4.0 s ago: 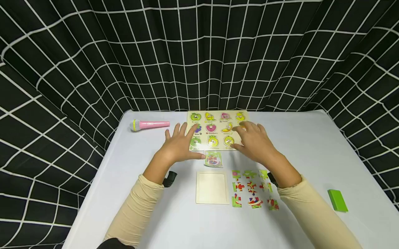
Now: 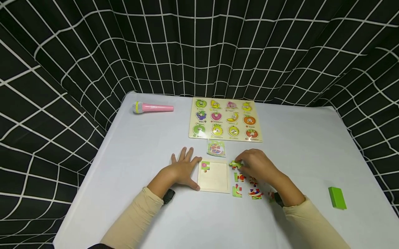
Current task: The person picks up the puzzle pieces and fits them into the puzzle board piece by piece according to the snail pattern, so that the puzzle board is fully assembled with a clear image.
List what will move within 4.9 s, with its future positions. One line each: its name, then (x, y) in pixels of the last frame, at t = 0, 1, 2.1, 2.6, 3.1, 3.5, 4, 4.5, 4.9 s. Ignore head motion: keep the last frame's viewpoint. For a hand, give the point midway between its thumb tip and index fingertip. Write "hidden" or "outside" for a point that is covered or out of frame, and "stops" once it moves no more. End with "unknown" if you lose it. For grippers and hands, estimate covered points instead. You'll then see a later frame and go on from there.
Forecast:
green edge puzzle piece with clouds: (236, 165) (214, 166) stops
green corner puzzle piece with white spots: (267, 167) (267, 167) (266, 167) (256, 165) (226, 167) stops
right hand: (242, 166) (220, 168) (273, 168) (262, 166) (231, 168) (228, 169) (233, 169) (245, 178) (245, 178)

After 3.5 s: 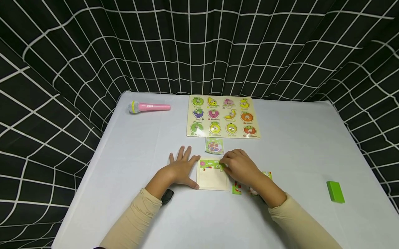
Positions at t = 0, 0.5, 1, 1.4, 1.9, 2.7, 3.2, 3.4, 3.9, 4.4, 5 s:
green edge puzzle piece with red shell part: hidden hidden (239, 174) (238, 174) (214, 172) (205, 172) stops
red snail shell center puzzle piece: (252, 176) (252, 176) (252, 176) (252, 176) (252, 176) (252, 176) (252, 176) (252, 176) (252, 176) (252, 175) (217, 173)
right hand: (226, 167) (231, 167) (243, 175) (244, 175) (219, 174) (209, 174) (219, 172) (238, 170) (258, 176) (257, 176) (223, 174)

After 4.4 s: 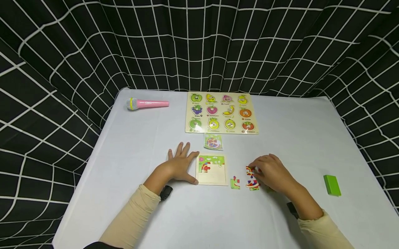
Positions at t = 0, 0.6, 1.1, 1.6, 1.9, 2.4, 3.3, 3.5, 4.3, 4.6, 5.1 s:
red snail shell center puzzle piece: (250, 171) (216, 169) (212, 169) stops
pale green edge puzzle piece with red tab: (264, 171) (264, 171) (264, 171) (264, 171) (264, 171) (264, 171) (265, 171) (264, 171) (238, 169) (223, 168) (220, 168)
right hand: (255, 172) (222, 170) (217, 170) (216, 170) (216, 170) (216, 170) (272, 173) (271, 173) (244, 172) (230, 172) (226, 172)

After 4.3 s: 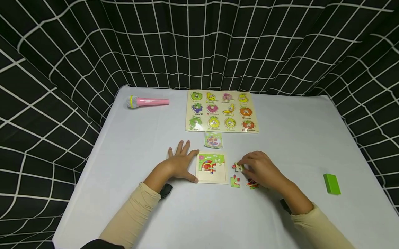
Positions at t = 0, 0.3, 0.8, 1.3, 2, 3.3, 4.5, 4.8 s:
pale green edge puzzle piece with red tab: (238, 167) (224, 167) (221, 167) stops
green corner puzzle piece with red tab: (235, 182) (235, 182) (235, 182) (235, 182) (235, 181) (205, 175) stops
right hand: (245, 170) (231, 170) (226, 170) (226, 171) (239, 179) (212, 177) (216, 178) (239, 177)

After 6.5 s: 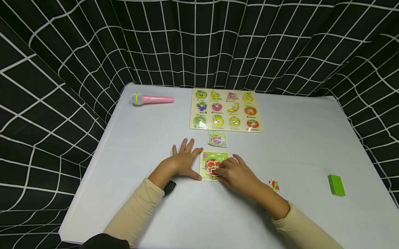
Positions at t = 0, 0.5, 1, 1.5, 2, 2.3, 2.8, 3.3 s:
red and green corner puzzle piece: (274, 185) (274, 185) (274, 185) (274, 185) (274, 185) (272, 184) (271, 182) (238, 175)
right hand: (221, 177) (219, 176) (231, 175) (270, 180) (281, 187) (280, 186) (277, 183) (246, 177)

